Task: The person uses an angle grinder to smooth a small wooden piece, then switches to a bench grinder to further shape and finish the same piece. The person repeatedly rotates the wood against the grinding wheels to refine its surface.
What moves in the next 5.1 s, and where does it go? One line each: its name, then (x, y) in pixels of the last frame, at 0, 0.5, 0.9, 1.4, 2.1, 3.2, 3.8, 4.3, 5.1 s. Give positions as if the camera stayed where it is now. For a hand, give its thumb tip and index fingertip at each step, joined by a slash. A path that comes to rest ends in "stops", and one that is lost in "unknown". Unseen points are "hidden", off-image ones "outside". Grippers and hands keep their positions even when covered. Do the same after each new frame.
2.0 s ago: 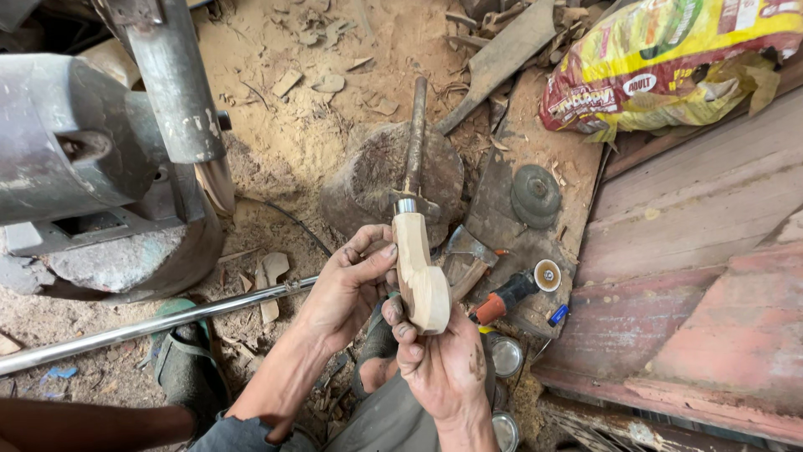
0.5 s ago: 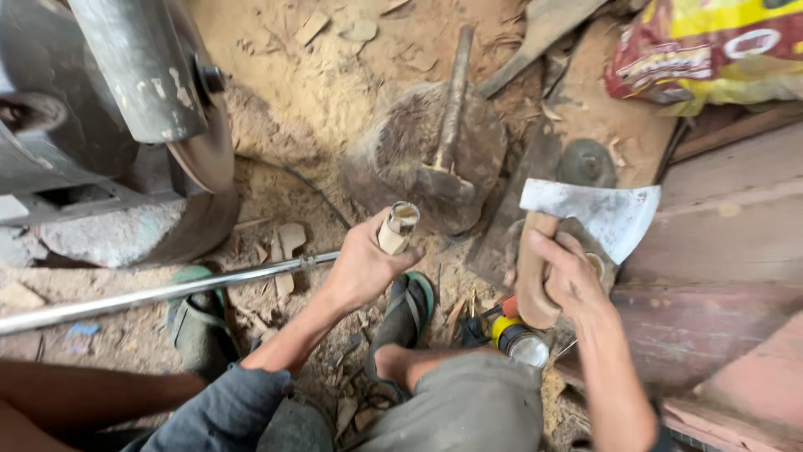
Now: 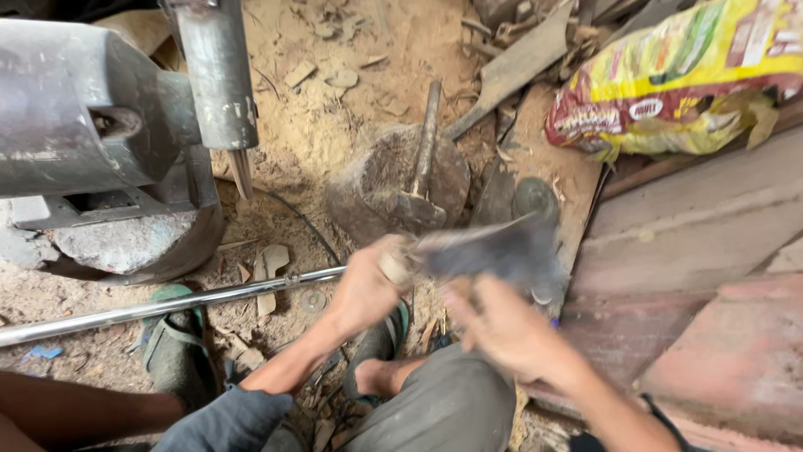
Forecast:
carved wooden handle with metal ferrule: (397, 265) (370, 282) (378, 266) (384, 266) (405, 243) (390, 259) (404, 244) (430, 253) (471, 220)
small hatchet with wooden handle: (483, 270) (510, 270) (482, 305) (468, 315) (574, 256) (510, 283) (486, 275) (500, 274) (500, 274)
left hand: (403, 278)/(409, 254) (395, 277)/(384, 252) (372, 241)/(382, 244) (360, 242)/(387, 248) (411, 268)/(414, 249) (400, 248)/(393, 226) (385, 221)/(404, 220) (409, 225)/(430, 224) (432, 216)/(437, 201)
right hand: (465, 272)/(465, 291) (485, 271)/(479, 275) (461, 304)/(460, 311) (447, 321)/(444, 327) (515, 274)/(508, 268) (486, 285)/(492, 289) (472, 280)/(483, 277) (413, 321)/(455, 272) (478, 244)/(450, 223)

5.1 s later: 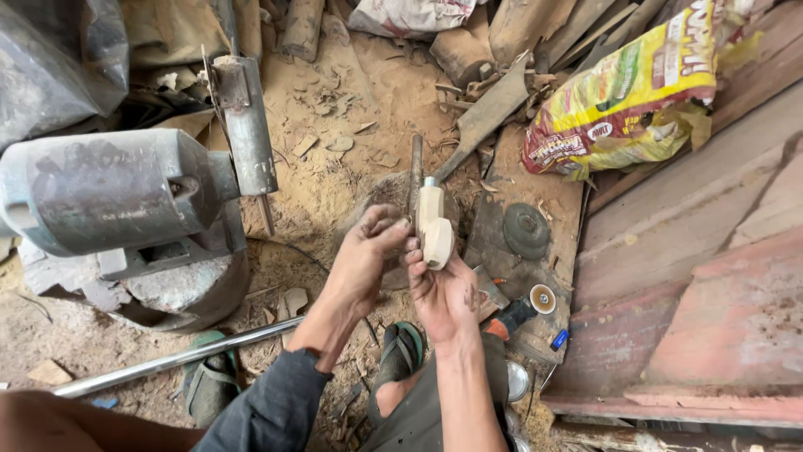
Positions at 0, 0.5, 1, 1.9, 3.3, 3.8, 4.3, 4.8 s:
carved wooden handle with metal ferrule: (433, 226) (419, 239) (419, 243) (434, 255) (545, 196) (475, 209) (481, 286) (467, 283)
left hand: (401, 223)/(405, 215) (399, 244)/(403, 235) (399, 248)/(402, 238) (424, 237)/(425, 234) (364, 308)/(365, 308) (404, 275)/(412, 274) (458, 261)/(472, 250) (441, 264)/(456, 262)
right hand: (443, 246)/(418, 232) (434, 255)/(412, 245) (434, 257)/(411, 248) (477, 315)/(484, 256) (506, 186)/(507, 186) (464, 203)/(478, 197) (450, 305)/(500, 281) (439, 305)/(486, 273)

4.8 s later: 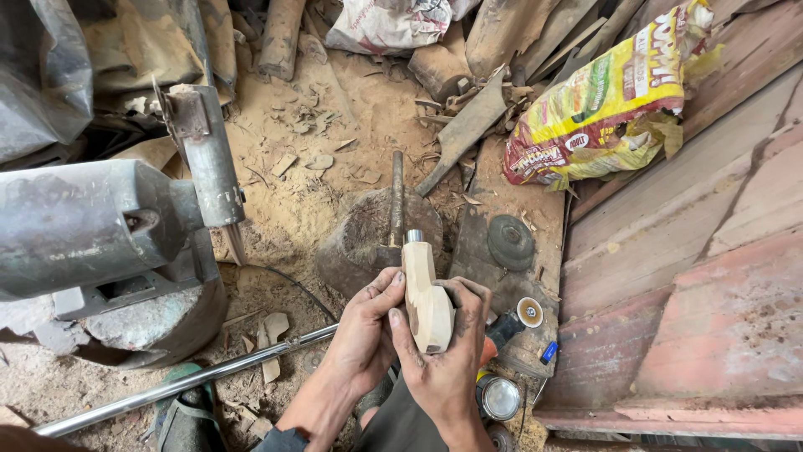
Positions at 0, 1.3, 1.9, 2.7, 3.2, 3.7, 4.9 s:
carved wooden handle with metal ferrule: (424, 294) (362, 339) (336, 280) (306, 277) (280, 275) (255, 242) (249, 244)
left hand: (400, 276)/(415, 273) (368, 370)/(351, 337) (258, 376)/(254, 383) (266, 347)/(296, 357) (287, 322)/(287, 322) (257, 285)/(262, 297) (252, 272)/(260, 275)
right hand: (396, 318)/(439, 285) (355, 403)/(365, 342) (330, 300)/(359, 265) (298, 311)/(294, 267) (297, 274)/(289, 268) (260, 254)/(255, 247) (246, 241)/(241, 239)

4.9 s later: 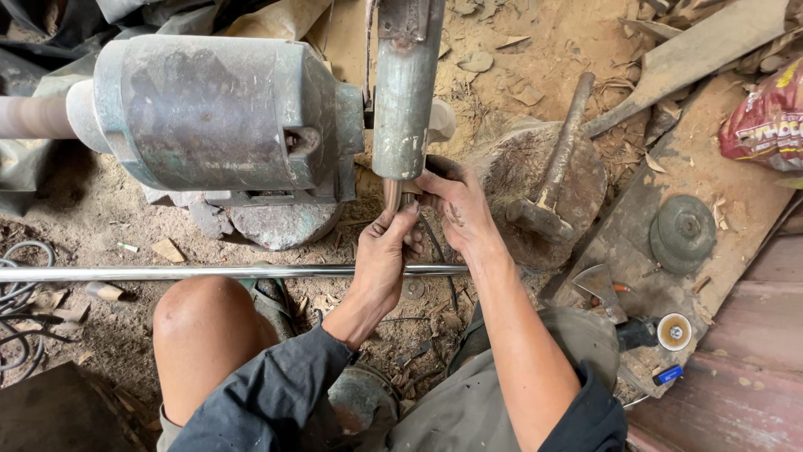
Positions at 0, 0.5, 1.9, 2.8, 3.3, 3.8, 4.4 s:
carved wooden handle with metal ferrule: (417, 176) (413, 178) (404, 184) (410, 188) (409, 210) (411, 231) (407, 224)
left hand: (412, 210)/(417, 215) (411, 215)/(413, 226) (407, 234)/(409, 247) (412, 223)/(409, 237) (420, 259)/(422, 274) (443, 291)/(440, 304) (430, 273)/(429, 287)
right hand: (417, 172)/(408, 165) (415, 175)/(404, 166) (403, 192)/(396, 182) (409, 182)/(403, 169) (411, 218)/(402, 209) (423, 247)/(411, 228) (415, 232)/(404, 220)

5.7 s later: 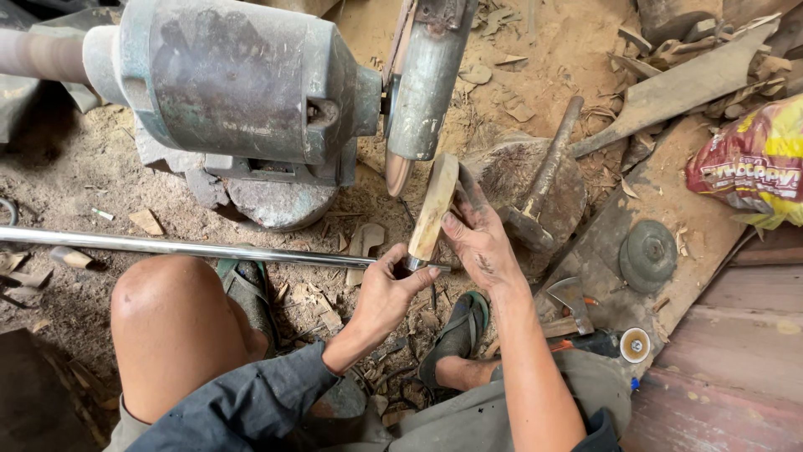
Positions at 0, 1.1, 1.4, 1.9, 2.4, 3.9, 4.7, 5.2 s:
carved wooden handle with metal ferrule: (433, 213) (403, 185) (402, 185) (402, 183) (400, 191) (407, 217) (402, 199) (405, 187)
left hand: (437, 270)/(426, 260) (415, 209)/(410, 206) (413, 206)/(409, 203) (412, 201)/(409, 201) (415, 225)/(408, 229) (432, 273)/(429, 257) (420, 244)/(413, 241) (415, 213)/(409, 213)
right hand: (445, 217)/(456, 165) (416, 157)/(422, 124) (415, 152)/(422, 122) (416, 149)/(423, 118) (410, 171)/(421, 132) (412, 211)/(409, 165) (408, 169)/(414, 134) (423, 149)/(423, 115)

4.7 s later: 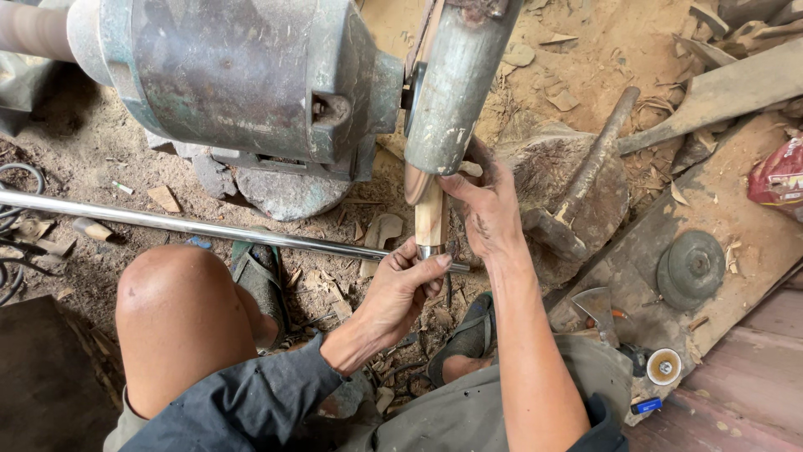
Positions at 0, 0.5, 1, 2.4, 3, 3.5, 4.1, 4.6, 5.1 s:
carved wooden handle with metal ferrule: (430, 207) (436, 192) (434, 188) (456, 259) (447, 239) (443, 231) (437, 226) (439, 207) (440, 202)
left hand: (445, 260)/(438, 254) (444, 225)/(436, 222) (443, 210)/(438, 207) (459, 322)/(441, 309) (463, 287)/(454, 266) (476, 291)/(468, 263) (455, 279)/(450, 266) (448, 256)/(441, 250) (446, 238)/(436, 232)
right hand: (441, 176)/(452, 132) (460, 150)/(465, 109) (463, 128)/(463, 98) (482, 272)/(474, 194) (458, 252)/(458, 192) (444, 226)/(445, 175) (456, 181)/(456, 147) (467, 164)/(469, 139) (476, 144)/(476, 120)

